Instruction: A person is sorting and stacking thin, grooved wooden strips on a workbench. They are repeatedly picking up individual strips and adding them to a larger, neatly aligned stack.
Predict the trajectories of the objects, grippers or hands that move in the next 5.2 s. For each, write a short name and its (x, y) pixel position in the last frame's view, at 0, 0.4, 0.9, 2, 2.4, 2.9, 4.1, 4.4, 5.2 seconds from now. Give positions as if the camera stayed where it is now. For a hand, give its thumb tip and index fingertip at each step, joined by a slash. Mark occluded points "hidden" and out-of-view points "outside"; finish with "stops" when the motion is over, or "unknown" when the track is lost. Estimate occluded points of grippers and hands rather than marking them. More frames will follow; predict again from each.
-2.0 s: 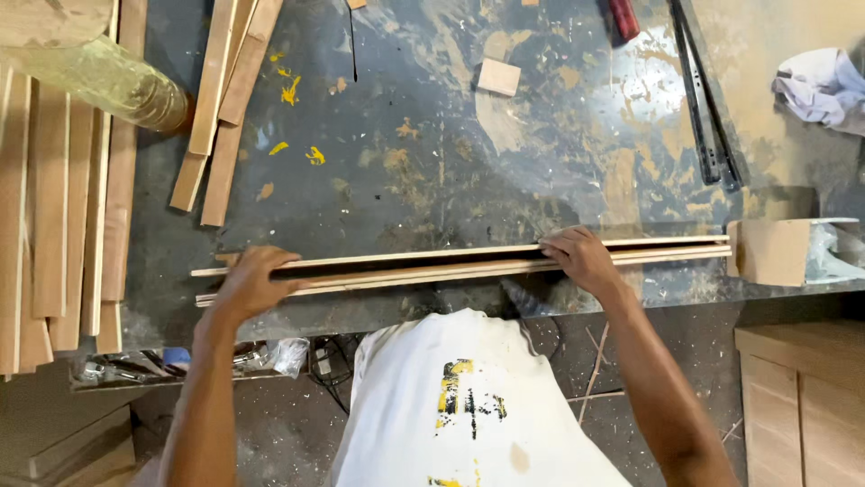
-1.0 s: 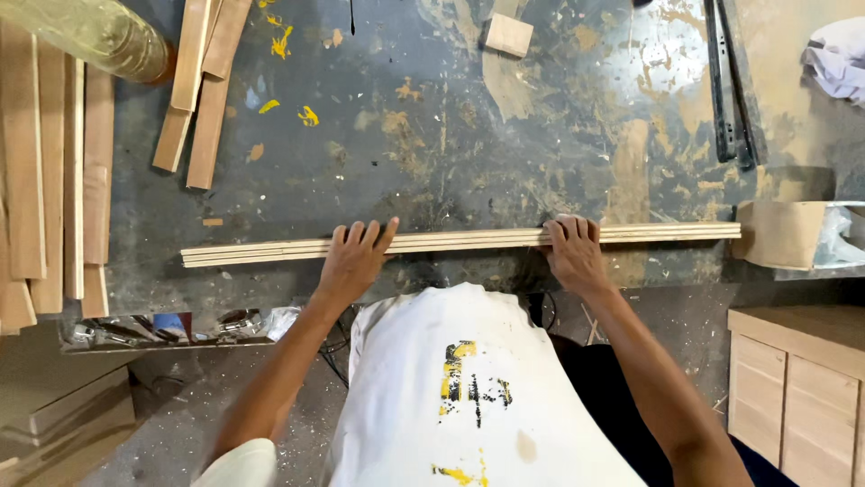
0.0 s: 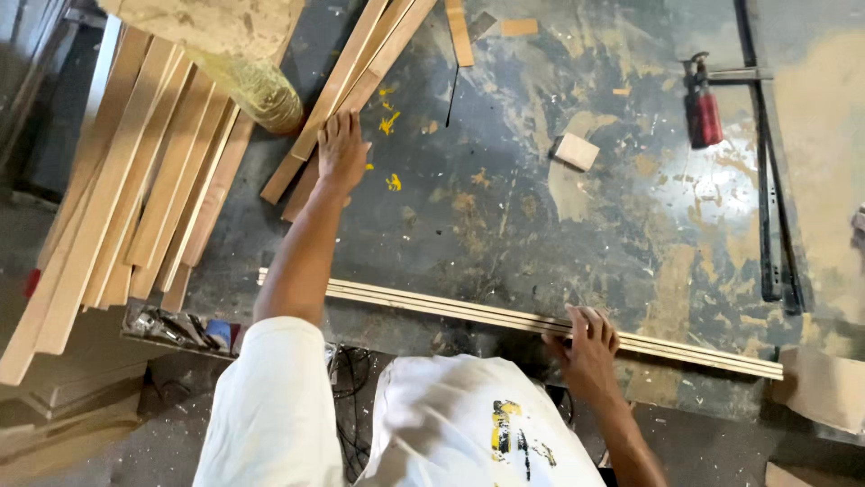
thin wooden strip: (393, 47) (405, 32) (452, 127) (528, 302) (510, 309) hidden hidden hidden hidden
thin wooden strip: (351, 54) (351, 54) (351, 54) (351, 54) (351, 54) (341, 66) (465, 187) (499, 247) (520, 296)
left hand: (369, 144)/(354, 111) (345, 128)/(340, 111) (357, 249)/(348, 233) (298, 269)/(302, 259) (329, 300)/(329, 277) (305, 158)/(286, 147) (266, 368)/(269, 371) (355, 273)/(352, 262) (386, 278)/(391, 271)
right hand: (546, 340)/(566, 309) (544, 335)/(569, 310) (576, 306)/(600, 284) (577, 327)/(577, 309) (578, 348)/(581, 321) (572, 306)/(594, 282) (409, 240)/(410, 237) (449, 269)/(440, 270) (621, 316)/(622, 314)

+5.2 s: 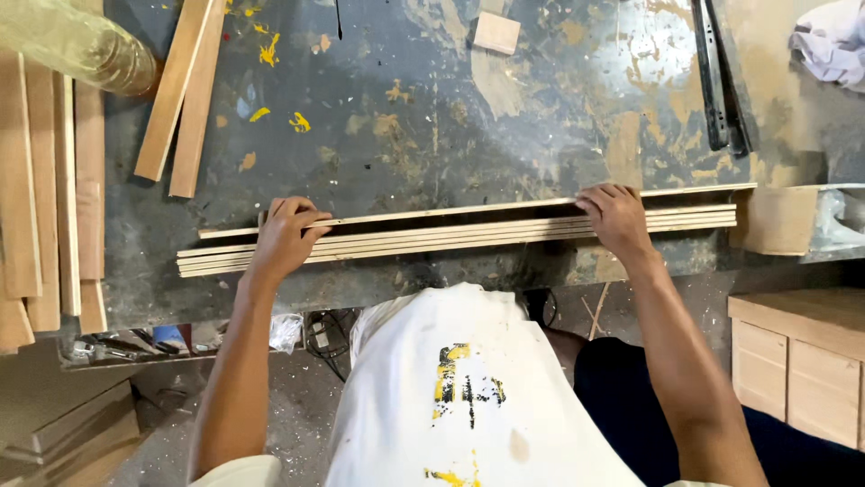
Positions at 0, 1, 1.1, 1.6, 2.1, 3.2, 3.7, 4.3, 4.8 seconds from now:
stack of wooden strips: (459, 238) (451, 236) (460, 238) (463, 232) (469, 233) (470, 233) (437, 238) stops
thin wooden strip: (473, 208) (451, 224) hidden hidden hidden hidden hidden hidden hidden
thin wooden strip: (176, 81) (176, 81) (176, 81) (176, 81) (176, 81) (176, 81) outside outside outside
left hand: (325, 227)/(328, 219) (375, 265)/(352, 220) (332, 241)/(307, 202) (183, 251)/(188, 257) (195, 251)/(186, 244) (175, 227)/(168, 222) (181, 157)/(149, 151) (242, 178)/(214, 168) (281, 236)/(279, 229)
right hand: (578, 201)/(579, 199) (557, 226)/(580, 191) (630, 198)/(664, 176) (722, 190)/(738, 194) (727, 188)/(736, 195) unknown

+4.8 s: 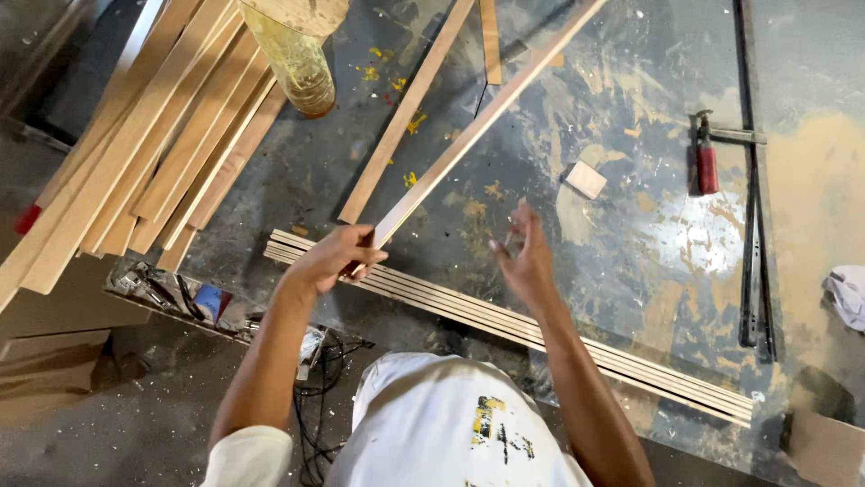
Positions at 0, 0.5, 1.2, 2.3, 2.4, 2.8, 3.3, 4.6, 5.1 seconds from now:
thin wooden strip: (493, 111) (534, 238) (505, 300) (492, 301) hidden hidden hidden hidden hidden
thin wooden strip: (409, 106) (409, 106) (409, 106) (403, 106) (410, 108) (485, 119) (659, 164) (533, 279) (468, 294)
left hand: (383, 259)/(381, 252) (267, 266)/(286, 244) (322, 233)/(329, 234) (380, 198)/(369, 197) (381, 205)/(378, 207) (428, 277)/(412, 255) (393, 239)/(388, 225) (408, 257)/(408, 253) (414, 258)/(417, 269)
right hand: (492, 244)/(520, 205) (569, 238)/(568, 231) (527, 311)/(517, 299) (517, 296)/(527, 271) (515, 284)/(526, 260) (473, 211)/(470, 201) (607, 189)/(706, 181) (551, 306)/(550, 302) (562, 314)/(559, 313)

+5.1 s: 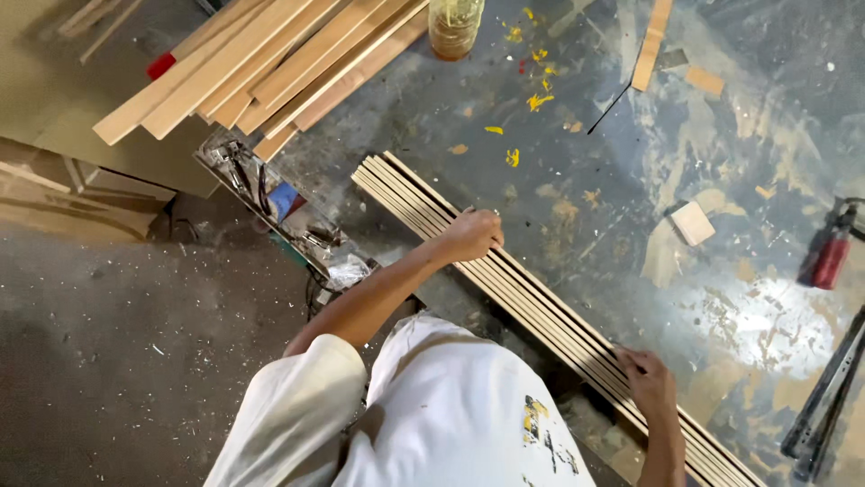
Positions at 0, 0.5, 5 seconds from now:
left hand: (494, 239)/(494, 252) (487, 225)/(482, 211) (269, 78)/(258, 36)

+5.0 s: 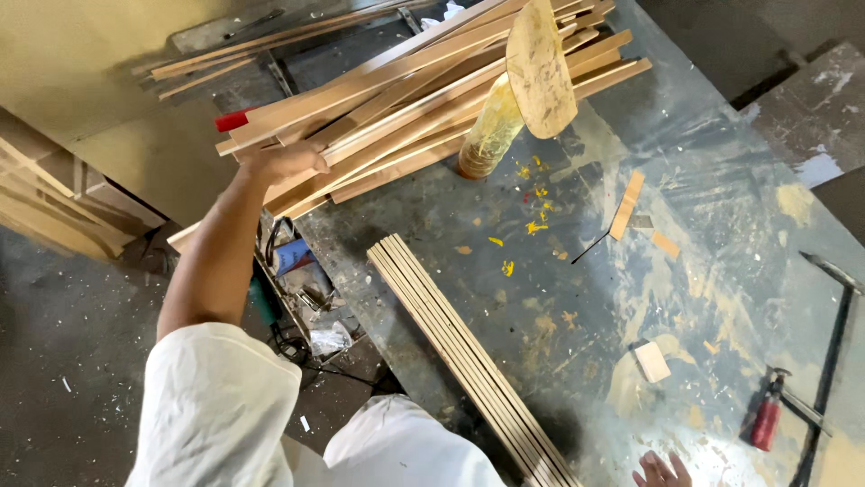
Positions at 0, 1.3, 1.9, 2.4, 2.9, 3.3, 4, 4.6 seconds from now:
bundle of wooden strips: (419, 108) (269, 55) (625, 396) (605, 400) (551, 368) (555, 398) (564, 408) (559, 391)
left hand: (330, 170)/(329, 137) (277, 196)/(255, 160) (487, 332)/(524, 320) (503, 289)/(532, 302) (475, 268)/(492, 275) (463, 274)/(481, 281) (450, 267)/(482, 228) (433, 217)/(423, 191)

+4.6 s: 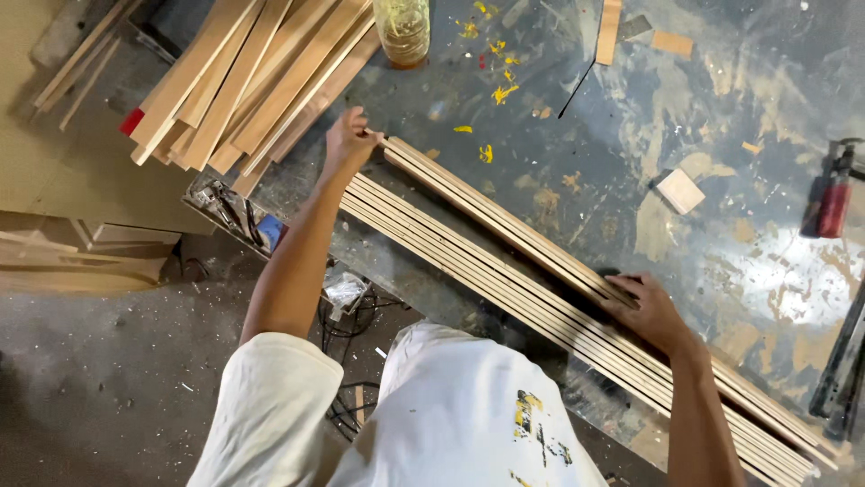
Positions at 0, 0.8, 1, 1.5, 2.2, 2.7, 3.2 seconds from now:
bundle of wooden strips: (574, 271) (577, 272) (581, 275) (577, 273) (559, 277) (550, 279) (556, 285)
left hand: (382, 137)/(360, 112) (403, 150)/(397, 129) (402, 148)/(392, 134) (393, 142)/(389, 132) (365, 152)/(364, 161) (436, 271)/(490, 219) (444, 268)/(494, 222)
right hand: (603, 300)/(610, 277) (590, 302)/(598, 279) (595, 294)/(601, 279) (591, 304)/(599, 278) (580, 300)/(584, 284) (623, 396)/(661, 325) (641, 393)/(670, 330)

